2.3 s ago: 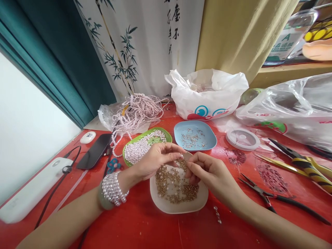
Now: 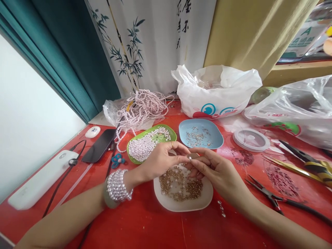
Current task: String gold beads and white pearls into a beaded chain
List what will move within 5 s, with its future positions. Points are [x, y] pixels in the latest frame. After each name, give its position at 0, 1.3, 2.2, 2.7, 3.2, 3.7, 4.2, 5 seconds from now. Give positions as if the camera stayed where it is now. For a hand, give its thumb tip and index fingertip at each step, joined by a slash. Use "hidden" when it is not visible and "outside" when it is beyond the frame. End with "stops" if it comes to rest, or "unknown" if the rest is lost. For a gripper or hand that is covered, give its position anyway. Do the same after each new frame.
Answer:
gold bead and pearl chain on clear thread: [221, 207] [221, 210] [222, 219] stops
left hand: [192, 159]/[190, 154] [191, 169]/[190, 171] [189, 155]/[187, 156] [189, 156]/[187, 156] [190, 156]/[187, 156] [190, 154]/[187, 154] [186, 150]/[192, 150] [189, 153]/[189, 152]
right hand: [191, 159]/[187, 154] [198, 158]/[198, 159] [192, 164]/[190, 166] [192, 163]/[191, 165] [192, 163]/[190, 165] [191, 159]/[190, 163] [194, 158]/[192, 161] [193, 160]/[193, 163]

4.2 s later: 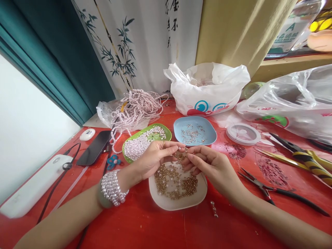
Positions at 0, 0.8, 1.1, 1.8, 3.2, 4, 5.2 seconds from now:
left hand: [180, 147]/[185, 146] [183, 150]/[183, 149] [183, 151]/[184, 148] [184, 153]/[184, 152] [181, 166]/[181, 168] [185, 153]/[182, 155] [185, 157]/[181, 154]
right hand: [187, 154]/[186, 157] [187, 156]/[187, 160] [186, 156]/[186, 160] [186, 157]/[185, 159] [189, 153]/[193, 163] [187, 162]/[189, 169] [186, 158]/[186, 166]

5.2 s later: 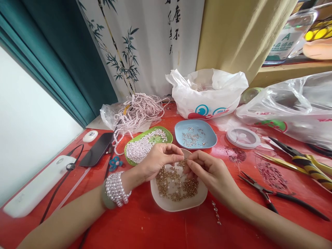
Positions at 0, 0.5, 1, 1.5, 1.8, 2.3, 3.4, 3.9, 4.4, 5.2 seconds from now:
gold bead and pearl chain on clear thread: [216, 210] [215, 208] [215, 204] [217, 206] [214, 203] [211, 198] [214, 199] [217, 206] [221, 212] [219, 209]
left hand: [186, 159]/[182, 156] [186, 159]/[183, 156] [188, 161]/[184, 157] [187, 157]/[186, 159] [184, 155]/[183, 158] [173, 163]/[176, 162] [174, 161]/[176, 159] [180, 151]/[180, 149] [181, 152]/[180, 148] [185, 157]/[182, 153]
right hand: [187, 161]/[187, 169] [187, 161]/[185, 166] [187, 158]/[186, 166] [188, 158]/[182, 159] [186, 161]/[185, 166] [190, 158]/[191, 166] [195, 155]/[194, 161] [190, 158]/[189, 164] [190, 164]/[191, 171] [187, 162]/[188, 170]

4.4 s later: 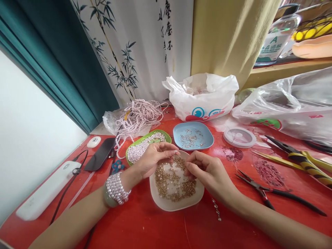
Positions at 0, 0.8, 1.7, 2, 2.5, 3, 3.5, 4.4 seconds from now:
gold bead and pearl chain on clear thread: [216, 208] [214, 206] [212, 201] [211, 200] [211, 200] [216, 205] [217, 210] [213, 207]
left hand: [178, 153]/[177, 150] [181, 157]/[179, 154] [174, 175]/[178, 179] [181, 173]/[182, 178] [183, 172]/[182, 173] [181, 156]/[180, 155] [180, 153]/[180, 154] [179, 153]/[180, 152]
right hand: [187, 164]/[187, 171] [183, 162]/[185, 170] [188, 159]/[188, 160] [189, 159]/[189, 160] [189, 157]/[189, 160] [186, 163]/[188, 169] [187, 167]/[187, 171] [183, 161]/[185, 167]

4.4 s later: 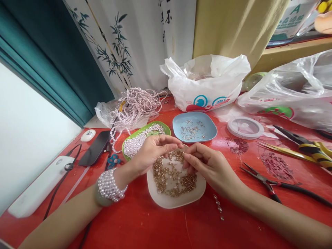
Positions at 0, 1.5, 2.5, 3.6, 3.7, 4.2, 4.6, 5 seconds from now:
left hand: [180, 146]/[181, 145] [179, 147]/[177, 145] [178, 146]/[178, 144] [178, 147]/[178, 144] [179, 147]/[179, 145] [179, 146]/[180, 147] [182, 150]/[181, 151] [183, 150]/[187, 149]

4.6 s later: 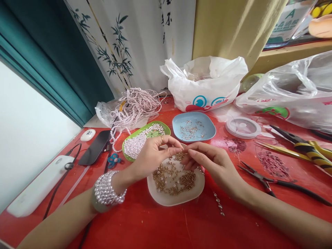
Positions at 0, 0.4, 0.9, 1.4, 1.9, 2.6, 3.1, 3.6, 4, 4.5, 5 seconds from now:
gold bead and pearl chain on clear thread: [218, 201] [220, 203] [212, 192] [211, 189] [216, 195] [224, 209] [222, 208] [222, 207] [221, 206] [214, 198] [214, 198]
left hand: [183, 148]/[181, 150] [183, 149]/[187, 148] [178, 167]/[185, 174] [180, 167]/[181, 170] [182, 152]/[179, 150] [182, 148]/[181, 150] [184, 150]/[181, 151] [183, 150]/[181, 151] [184, 154]/[184, 153] [174, 179]/[178, 185] [173, 179]/[178, 186]
right hand: [189, 151]/[184, 158] [186, 153]/[188, 161] [193, 146]/[191, 152] [193, 146]/[191, 152] [192, 151]/[193, 159] [190, 160]/[189, 167] [189, 159]/[188, 166] [188, 158]/[186, 166] [187, 158]/[185, 165] [186, 154]/[185, 160] [186, 152]/[185, 157]

